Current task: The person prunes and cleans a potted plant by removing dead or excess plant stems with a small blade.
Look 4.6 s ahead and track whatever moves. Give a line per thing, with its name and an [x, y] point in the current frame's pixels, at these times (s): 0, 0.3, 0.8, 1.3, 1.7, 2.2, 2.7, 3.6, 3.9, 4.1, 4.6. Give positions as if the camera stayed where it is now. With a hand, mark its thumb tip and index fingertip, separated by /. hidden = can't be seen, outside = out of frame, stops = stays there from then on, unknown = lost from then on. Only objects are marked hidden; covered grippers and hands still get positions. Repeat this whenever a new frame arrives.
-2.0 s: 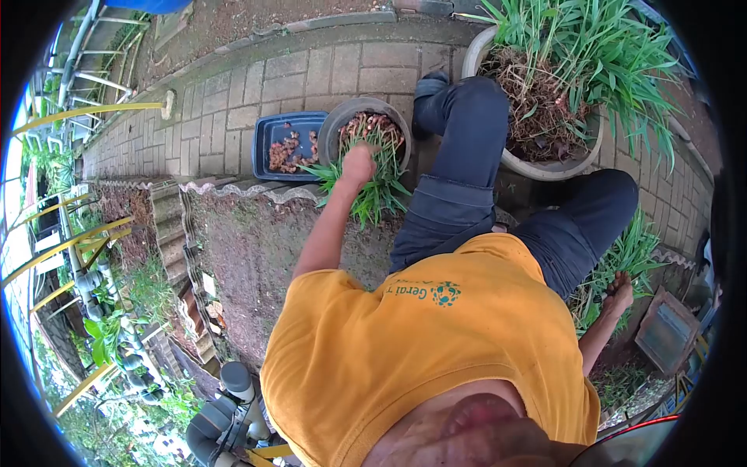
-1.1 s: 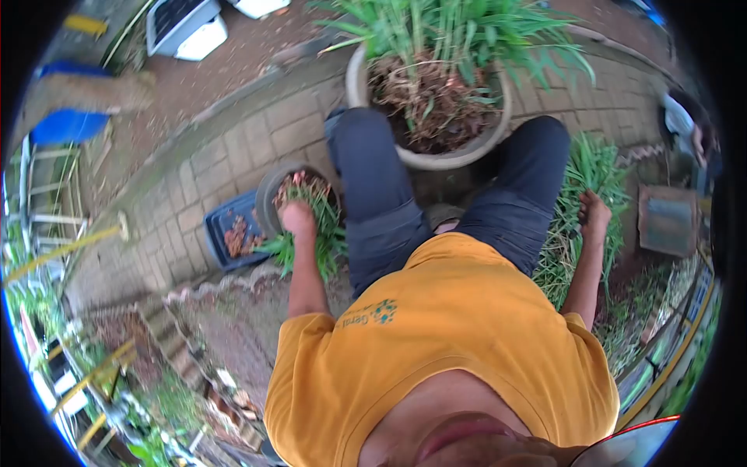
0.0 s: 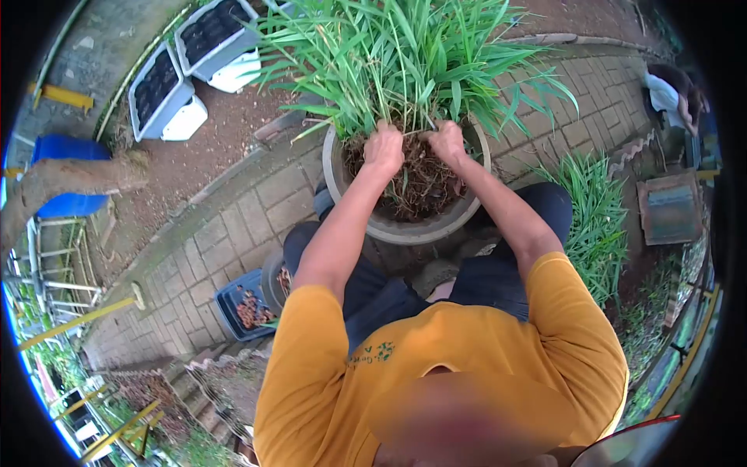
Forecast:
small knife with dark handle: [437, 130] [447, 109] [431, 86] [460, 76] [472, 67] [439, 78] [423, 103] [431, 105] [425, 107] stops
leafy green ginger stem: hidden hidden [418, 84] [439, 76] [422, 73] [367, 61] [322, 73] [318, 70] [293, 86] [291, 80] [290, 96]
left hand: [395, 145]/[392, 136] [369, 118]/[368, 115] [412, 114]/[416, 119] [434, 149]/[439, 144] [423, 120]/[427, 120] [391, 87]/[394, 92] [375, 73]/[378, 77] [397, 85]/[396, 82] [381, 78]/[380, 78] [392, 80]/[391, 80] [390, 81]/[386, 79]
right hand: [423, 135]/[432, 132] [442, 113]/[440, 113] [417, 99]/[417, 98] [444, 86]/[445, 83] [450, 63]/[452, 63] [427, 84]/[425, 89] [417, 88]/[410, 92] [421, 80]/[414, 77] [417, 86]/[407, 85] stops

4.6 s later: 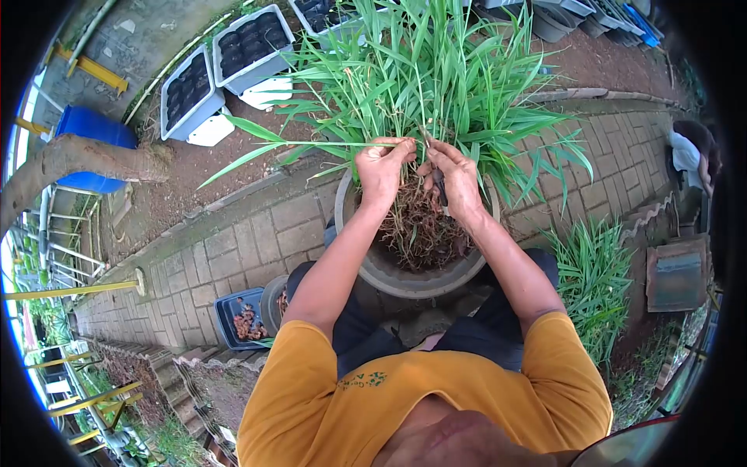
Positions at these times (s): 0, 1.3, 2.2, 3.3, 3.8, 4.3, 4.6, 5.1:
small knife with dark handle: [437, 174] hidden hidden hidden [466, 159] [468, 153] [444, 181] [440, 177]
leafy green ginger stem: [308, 144] [299, 333] hidden hidden hidden hidden hidden hidden
leafy green ginger stem: hidden hidden hidden hidden [449, 129] [371, 108] [361, 110] [376, 113]
left hand: [408, 142]/[405, 139] [287, 306]/[293, 296] [332, 317]/[331, 313] [426, 219]/[432, 207] [433, 168]/[438, 161] [402, 148]/[402, 142] [401, 146]/[405, 136] [416, 157]/[414, 127]
right hand: [431, 151]/[425, 143] [555, 348]/[560, 354] [563, 326]/[566, 331] [451, 167]/[458, 165] [447, 168]/[443, 169] [456, 156]/[454, 133] [437, 166]/[423, 157] [432, 168]/[424, 153]

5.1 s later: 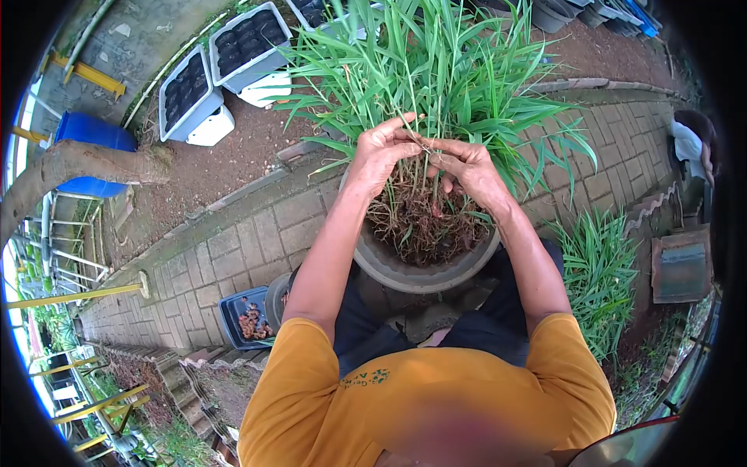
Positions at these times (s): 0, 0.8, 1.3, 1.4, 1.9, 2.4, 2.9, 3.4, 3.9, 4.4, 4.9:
small knife with dark handle: [444, 167] [447, 160] [440, 162] [440, 161] [453, 161] [430, 168] [435, 180] [464, 193] [489, 171] [486, 176] hidden
leafy green ginger stem: [376, 103] [371, 99] [344, 106] [345, 105] [332, 110] [327, 118] [313, 173] [417, 112] [435, 143] [437, 143] [454, 175]
left hand: [418, 147]/[416, 117] [421, 140]/[422, 133] [412, 133]/[418, 127] [412, 134]/[417, 129] [400, 140]/[402, 131] [401, 136]/[403, 129] [411, 151]/[410, 143] [421, 180]/[421, 183] [416, 210]/[410, 211] [418, 212]/[420, 211] [448, 208]/[452, 207]
right hand: [436, 158]/[426, 143] [442, 138]/[429, 137] [434, 154]/[427, 134] [431, 152]/[425, 132] [445, 140]/[432, 143] [421, 144]/[410, 134] [424, 149]/[415, 149] [446, 163]/[446, 179] [478, 142]/[464, 139] [469, 153]/[461, 144] [476, 144]/[470, 140]

